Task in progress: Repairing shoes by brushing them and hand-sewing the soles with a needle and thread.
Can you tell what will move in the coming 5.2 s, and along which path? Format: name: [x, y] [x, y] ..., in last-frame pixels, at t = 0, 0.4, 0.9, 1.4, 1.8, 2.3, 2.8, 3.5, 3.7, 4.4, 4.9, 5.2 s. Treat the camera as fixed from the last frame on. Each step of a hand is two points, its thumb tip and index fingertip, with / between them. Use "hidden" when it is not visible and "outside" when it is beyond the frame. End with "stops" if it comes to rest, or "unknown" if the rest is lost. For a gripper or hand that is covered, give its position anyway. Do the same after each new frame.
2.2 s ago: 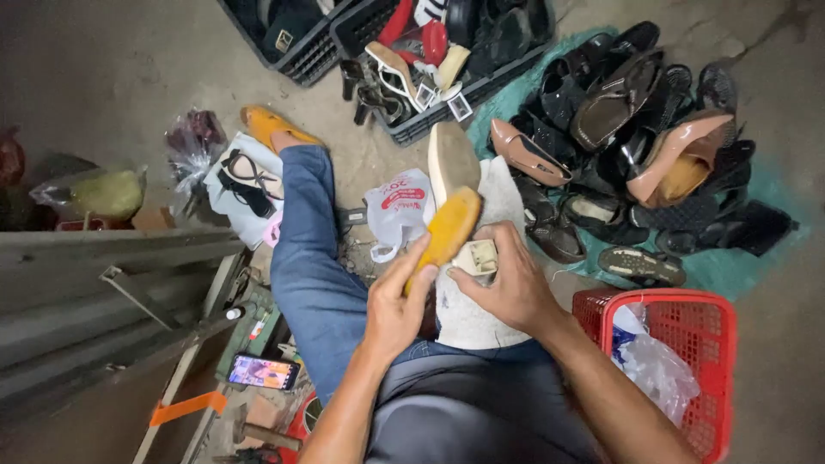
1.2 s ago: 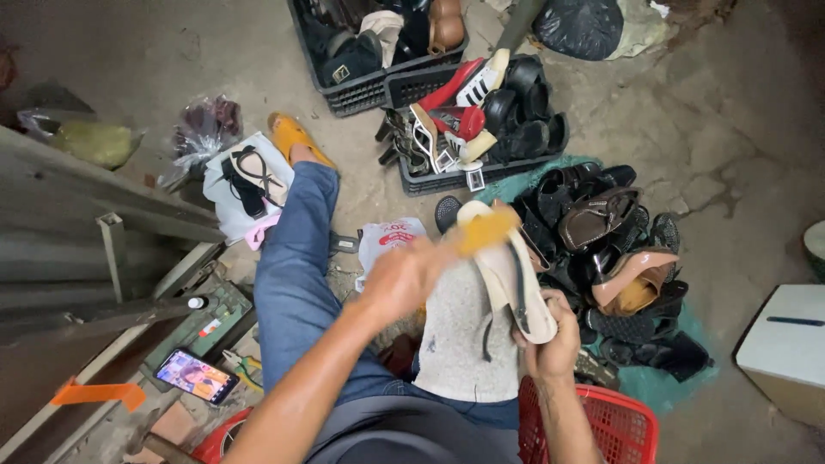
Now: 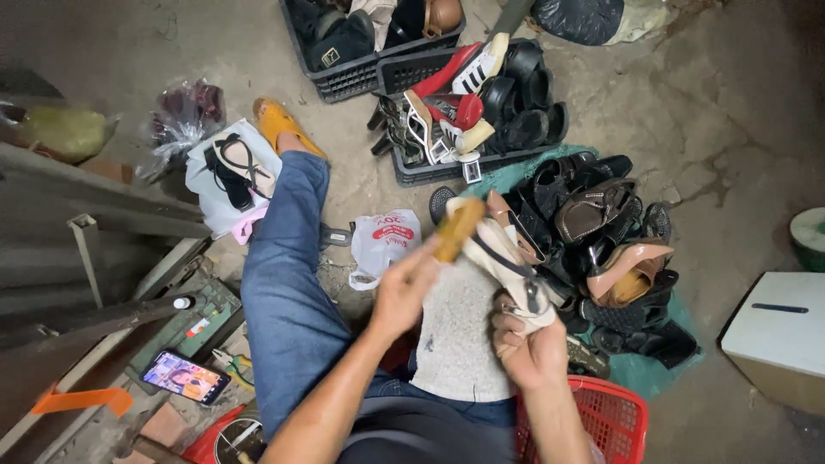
yellow wooden shoe brush: [456, 231] [486, 271] [455, 258] [451, 258] [433, 242] [433, 236] [462, 317] [457, 285] [454, 283] [460, 294] [475, 278] [474, 283]
cream slingback shoe with black bow: [503, 264] [498, 255] [502, 268] [502, 271] [513, 288] [507, 293] [483, 278] [474, 276] [475, 274] [481, 274] [500, 226] [505, 220]
left hand: [433, 269]/[436, 240] [449, 304]/[463, 275] [431, 292]/[434, 263] [436, 301]/[431, 268] [414, 276]/[413, 249] [412, 265]/[416, 239] [443, 369]/[448, 334] [446, 317]/[451, 287] [447, 313]/[448, 281] [447, 338]/[450, 296] [451, 325]/[456, 289] [442, 322]/[450, 292]
right hand: [538, 291]/[511, 278] [525, 296]/[508, 282] [537, 296]/[512, 288] [532, 311]/[513, 293] [578, 303]/[542, 312] [576, 303]/[540, 320] [513, 326]/[496, 335] [495, 323]/[480, 324] [501, 323]/[487, 320] [487, 246]/[480, 212] [556, 202]/[506, 182] [566, 198]/[505, 183]

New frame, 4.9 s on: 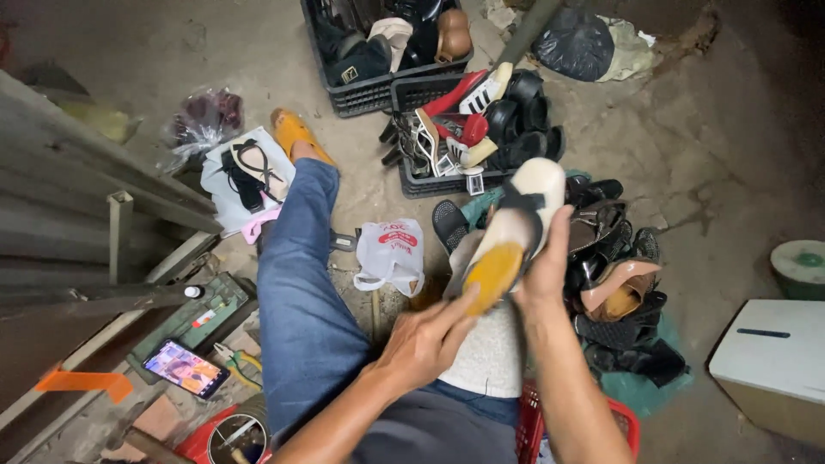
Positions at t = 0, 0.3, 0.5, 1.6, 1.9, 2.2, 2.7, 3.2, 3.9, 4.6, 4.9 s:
yellow wooden shoe brush: [491, 278] [488, 286] [423, 316] [461, 260] [459, 258] [467, 254] [471, 277] [404, 277] [491, 262] [479, 264] [494, 276]
cream slingback shoe with black bow: [516, 232] [521, 227] [579, 197] [469, 249] [467, 249] [483, 239] [492, 240] [563, 226] [541, 256] [529, 262] [521, 269]
left hand: [467, 322]/[473, 288] [456, 322]/[465, 293] [403, 353]/[411, 323] [460, 291]/[463, 251] [458, 288]/[462, 255] [471, 289]/[467, 251] [449, 321]/[458, 288] [392, 323]/[393, 284] [471, 305]/[482, 280] [464, 308]/[470, 281] [475, 321]/[483, 289]
right hand: [570, 210]/[522, 192] [579, 207]/[522, 193] [649, 193]/[581, 161] [520, 217]/[463, 210] [511, 232]/[461, 223] [528, 239]/[492, 227] [540, 220]/[493, 209] [589, 226]/[592, 205] [572, 253]/[603, 247] [553, 258]/[578, 252] [579, 258]/[568, 264]

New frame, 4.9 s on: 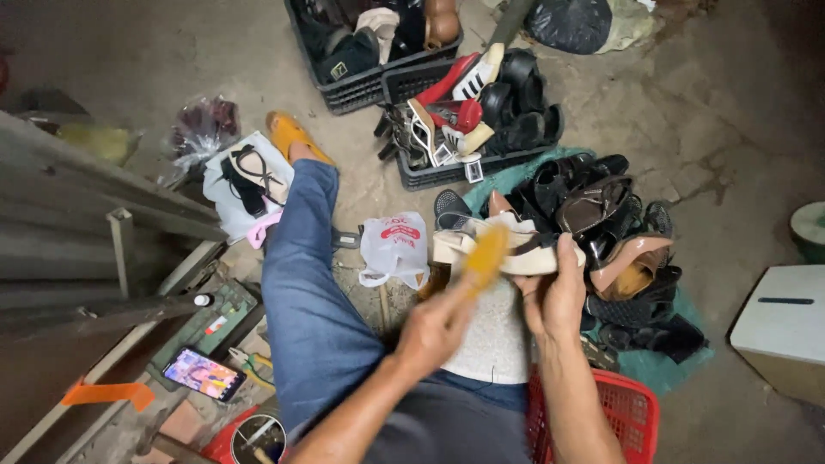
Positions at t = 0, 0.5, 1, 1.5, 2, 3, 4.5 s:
yellow wooden shoe brush: [483, 259] [511, 279] [444, 247] [422, 239] [492, 282] [520, 309] [476, 307]
cream slingback shoe with black bow: [512, 250] [503, 237] [520, 244] [525, 253] [504, 271] [512, 277] [538, 265]
left hand: [468, 306]/[473, 273] [489, 326]/[503, 295] [442, 289]/[443, 258] [419, 287]/[408, 249] [456, 312]/[476, 297] [470, 337]/[493, 326] [447, 339]/[456, 316]
right hand: [569, 234]/[560, 241] [580, 235]/[558, 238] [603, 237]/[576, 241] [558, 270]/[573, 226] [528, 320]/[540, 280] [550, 329]/[562, 297] [586, 264]/[542, 266]

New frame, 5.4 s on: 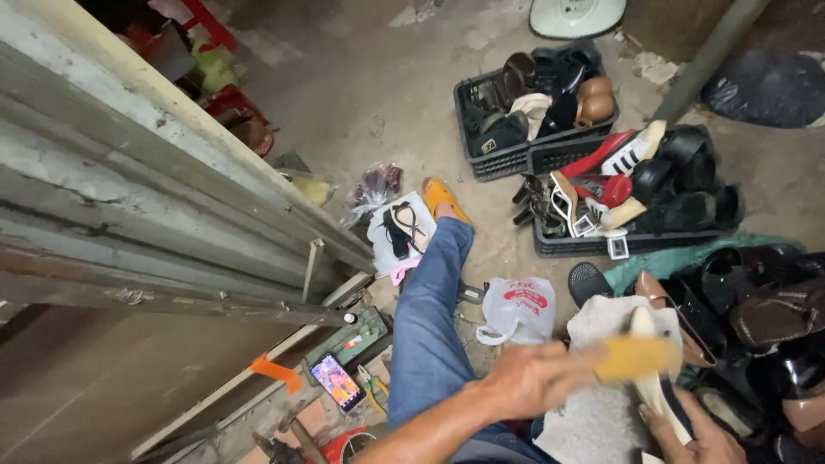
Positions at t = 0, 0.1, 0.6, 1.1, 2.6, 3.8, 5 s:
yellow wooden shoe brush: [628, 358] [623, 358] [631, 379] [626, 368] [598, 325] [609, 348] [595, 313]
cream slingback shoe with black bow: [654, 380] [650, 384] [656, 389] [643, 387] [660, 364] [653, 403] [661, 385]
left hand: [584, 379]/[600, 356] [574, 375]/[594, 353] [587, 395]/[606, 374] [578, 386]/[597, 365] [572, 353]/[578, 329] [571, 373]/[596, 349] [563, 345]/[568, 324]
right hand: [652, 423]/[658, 392] [650, 428]/[655, 395] [654, 433]/[665, 398] [648, 427]/[660, 394] [666, 420]/[665, 371] [673, 461]/[689, 426] outside/[721, 433]

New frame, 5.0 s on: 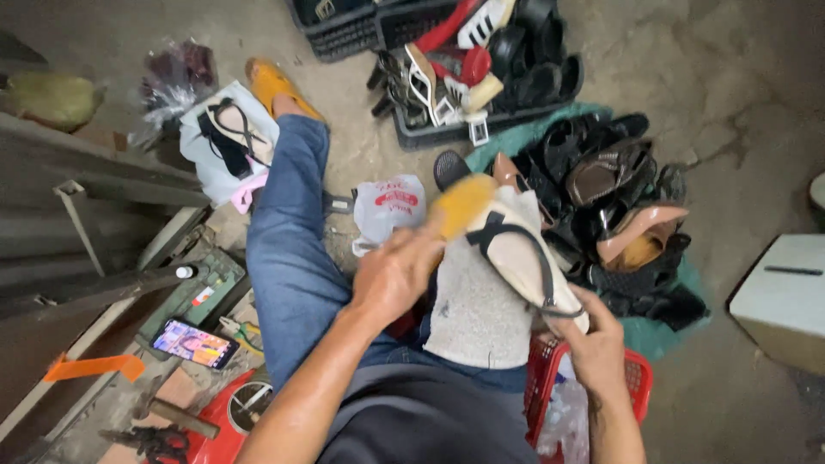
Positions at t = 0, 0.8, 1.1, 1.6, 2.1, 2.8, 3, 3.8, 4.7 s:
yellow wooden shoe brush: [459, 210] [475, 291] [475, 265] [468, 296] [482, 306] [350, 231] [351, 231] [357, 226] [432, 244]
cream slingback shoe with black bow: [518, 262] [485, 265] [483, 262] [482, 265] [492, 262] [433, 296] [433, 297] [463, 264] [457, 262]
left hand: [432, 250]/[435, 227] [455, 339]/[462, 298] [465, 307]/[462, 274] [444, 336]/[447, 309] [457, 351]/[463, 337] [379, 269]/[380, 270] [383, 274]/[380, 273] [388, 260]/[389, 248] [439, 305]/[431, 271]
right hand: [554, 320]/[562, 289] [479, 357]/[494, 312] [463, 352]/[483, 310] [461, 349]/[487, 310] [477, 351]/[495, 314] [470, 335]/[468, 333] [467, 335]/[463, 321] [490, 334]/[489, 309] [463, 291]/[458, 250]

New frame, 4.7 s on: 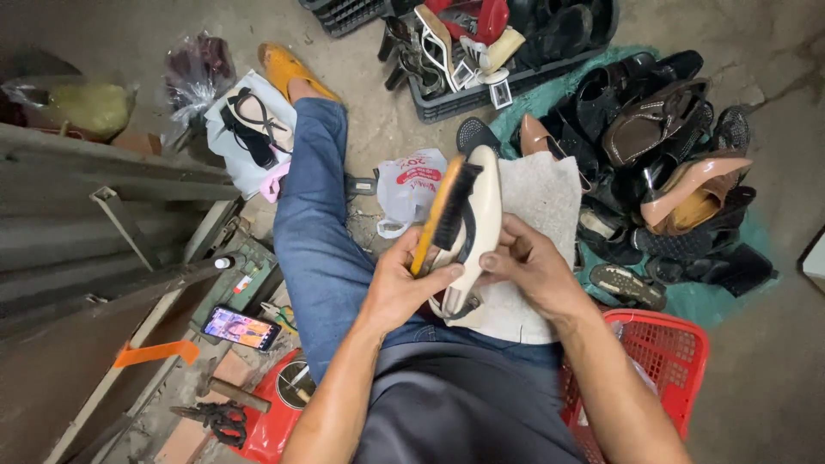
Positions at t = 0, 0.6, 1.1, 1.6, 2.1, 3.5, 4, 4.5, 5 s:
yellow wooden shoe brush: [445, 213] [381, 224] [382, 224] [380, 225] [381, 216] [484, 247] [474, 245] [464, 251] [420, 236]
cream slingback shoe with black bow: [472, 229] [476, 204] [490, 212] [485, 213] [476, 208] [543, 214] [523, 216] [504, 233] [522, 219]
left hand: [456, 274]/[446, 240] [411, 267]/[412, 267] [411, 254]/[421, 247] [410, 263]/[417, 249] [434, 270]/[406, 233] [458, 276]/[464, 249] [442, 280]/[449, 254] [438, 282]/[449, 254] [402, 267]/[410, 241]
right hand: [479, 259]/[473, 217] [509, 228]/[506, 207] [518, 210]/[501, 194] [522, 202]/[498, 200] [499, 215]/[476, 199] [597, 219]/[601, 164] [575, 215]/[542, 176] [553, 214]/[529, 184] [563, 209]/[548, 158]

